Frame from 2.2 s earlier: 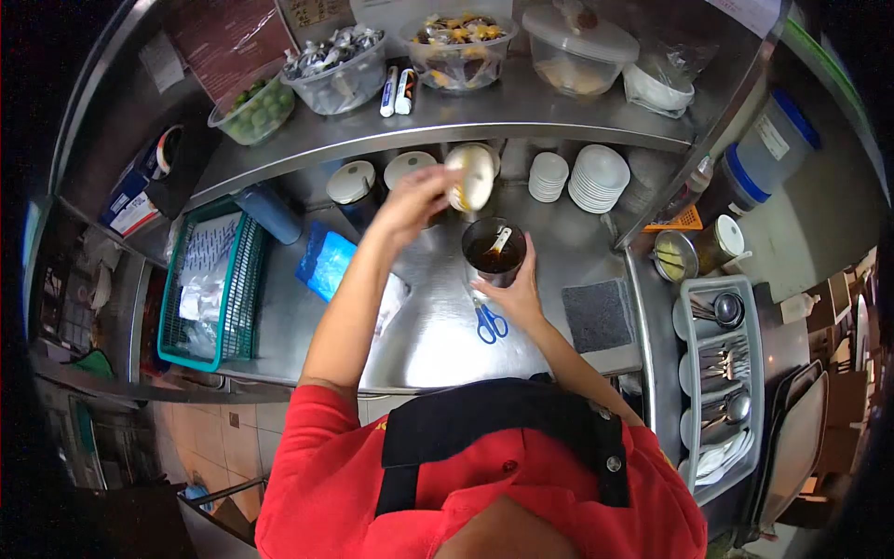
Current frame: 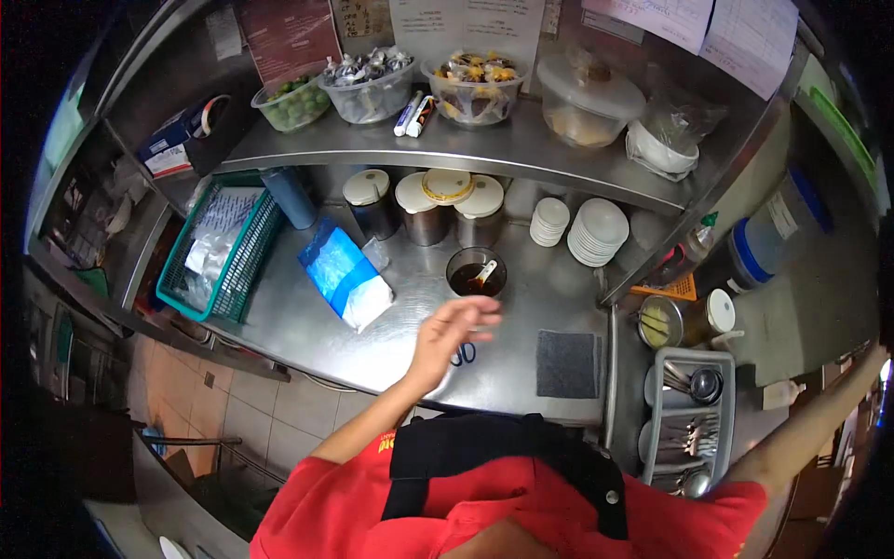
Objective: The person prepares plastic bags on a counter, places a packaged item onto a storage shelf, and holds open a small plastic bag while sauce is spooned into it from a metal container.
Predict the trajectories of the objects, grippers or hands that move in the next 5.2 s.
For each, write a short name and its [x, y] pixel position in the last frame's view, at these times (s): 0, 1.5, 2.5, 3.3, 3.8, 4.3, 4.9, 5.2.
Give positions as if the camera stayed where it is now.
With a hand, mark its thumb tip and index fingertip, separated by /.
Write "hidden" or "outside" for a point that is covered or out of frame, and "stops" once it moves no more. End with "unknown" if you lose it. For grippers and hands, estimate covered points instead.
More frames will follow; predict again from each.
translucent round plastic container: hidden [561, 353] [599, 307] hidden hidden hidden hidden hidden
left hand: [471, 312]/[486, 300] [528, 353]/[534, 329] [554, 281]/[557, 271] [426, 337]/[433, 323] unknown

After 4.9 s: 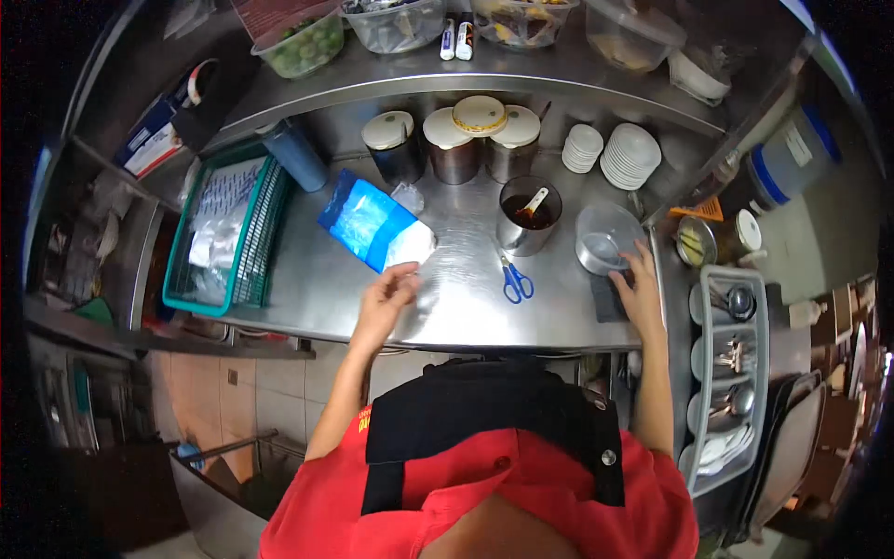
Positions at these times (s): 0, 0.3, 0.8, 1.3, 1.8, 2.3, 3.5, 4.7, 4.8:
clear round plastic tub: [609, 238] [607, 229] [585, 170] [449, 198] [457, 197] [475, 192] stops
small clear plastic bag: hidden hidden hidden hidden hidden hidden [414, 246] [414, 281] [416, 287]
left hand: [413, 283]/[416, 270] [350, 281]/[353, 271] [352, 271]/[344, 257] [356, 245]/[344, 231] [361, 250]/[350, 235] [361, 249]/[350, 232] [400, 257]/[395, 255] [382, 243]/[382, 236] [390, 246]/[390, 236]
right hand: [618, 274]/[625, 256] [607, 262]/[611, 258] [603, 219]/[600, 215] [455, 240]/[455, 236] [464, 232]/[466, 230] [479, 231]/[479, 223] [460, 264]/[468, 234] [585, 285]/[587, 279] [599, 304]/[605, 290]

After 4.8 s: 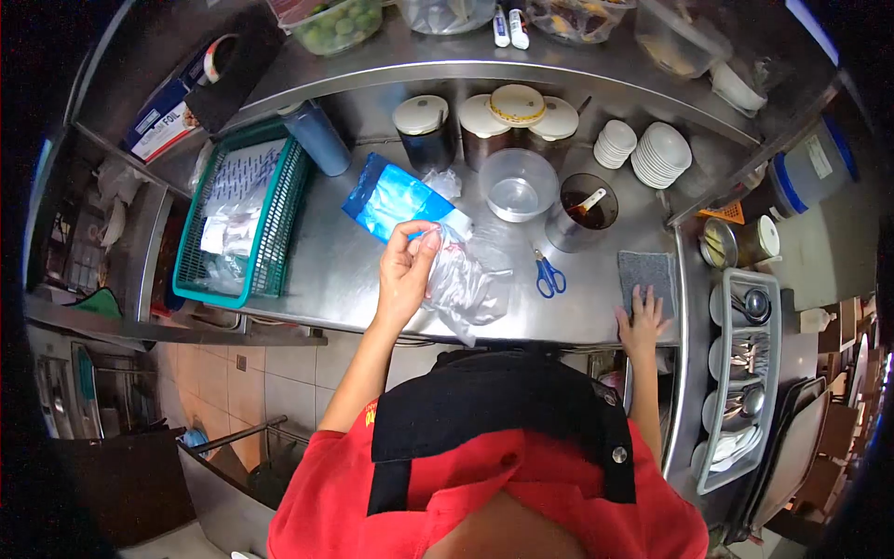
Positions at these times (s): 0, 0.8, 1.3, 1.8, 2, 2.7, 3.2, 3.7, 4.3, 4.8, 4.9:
small clear plastic bag: [462, 282] [491, 275] [496, 267] [481, 266] [481, 269] [490, 272] [484, 279] [479, 284] [491, 262] [485, 265] [483, 272]
left hand: [436, 239]/[435, 228] [480, 246]/[482, 218] [477, 235]/[477, 206] [463, 232]/[463, 208] [467, 231]/[467, 207] [474, 236]/[473, 209] [463, 245]/[462, 220] [464, 246]/[465, 223] [471, 216]/[472, 199] [466, 226]/[469, 206] [463, 225]/[466, 205]
right hand: [629, 302]/[635, 288] [528, 266]/[521, 255] unknown

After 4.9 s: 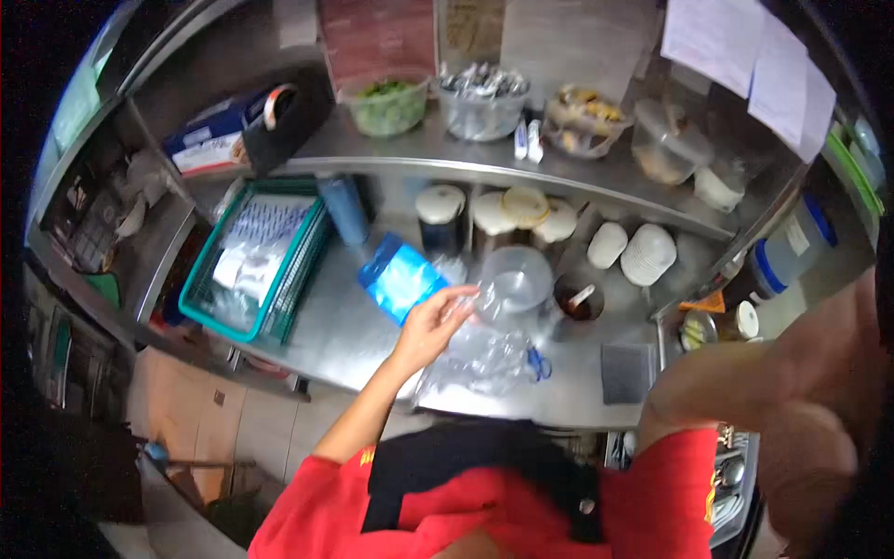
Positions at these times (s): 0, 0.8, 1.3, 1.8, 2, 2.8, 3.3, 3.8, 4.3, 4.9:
small clear plastic bag: [482, 349] [473, 354] [467, 353] [474, 346] [474, 335] [492, 306] [490, 330] [470, 301] [463, 302] [483, 330]
left hand: [470, 308]/[474, 291] [472, 307]/[479, 291] [468, 305]/[477, 289] [465, 298]/[473, 279] [458, 286]/[466, 272] [485, 311]/[475, 300] [503, 326]/[494, 290] [455, 286]/[452, 264] [401, 255]/[399, 238] [452, 305]/[452, 297]

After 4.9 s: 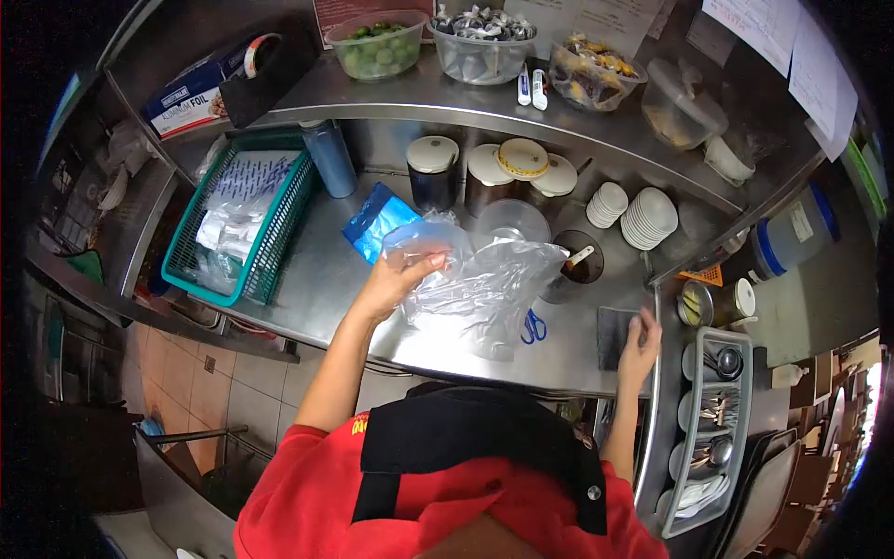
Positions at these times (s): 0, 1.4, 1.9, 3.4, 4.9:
small clear plastic bag: [478, 288] [487, 278] [488, 292] [487, 311] [503, 304]
left hand: [444, 260]/[444, 252] [471, 274]/[476, 273] [474, 269]/[470, 247] [438, 303]/[443, 270] [496, 312]/[502, 290]
right hand: [631, 323]/[637, 314] [512, 271]/[504, 271] [513, 295]/[515, 284] [535, 313]/[534, 293] [530, 308]/[528, 284]

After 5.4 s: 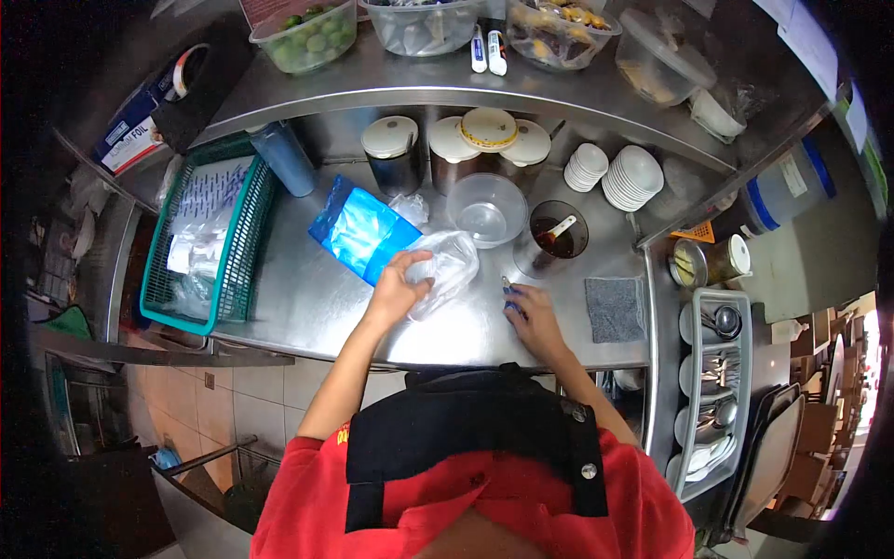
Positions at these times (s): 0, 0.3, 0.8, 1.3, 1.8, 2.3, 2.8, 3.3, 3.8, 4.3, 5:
small clear plastic bag: [446, 271] [461, 275] [492, 312] [508, 298] [508, 295] [517, 302] [519, 303] [536, 305] [546, 314] stops
blue-handled scissors: [510, 296] hidden hidden hidden hidden [437, 289] stops
left hand: [429, 284]/[430, 258] [446, 287]/[446, 256] [490, 318]/[504, 284] [491, 305]/[497, 274] [485, 303]/[494, 268] [496, 307]/[509, 271] [496, 306]/[509, 273] [510, 306]/[536, 271] [523, 310]/[550, 268] stops
right hand: [509, 307]/[512, 291] [464, 324]/[463, 310] [507, 308]/[507, 298] [573, 220]/[571, 215] [593, 224]/[589, 213] [599, 237]/[597, 229] [595, 224]/[598, 224] [584, 225]/[583, 217] [570, 236]/[564, 231] [585, 238]/[578, 226] [578, 240]/[576, 233]

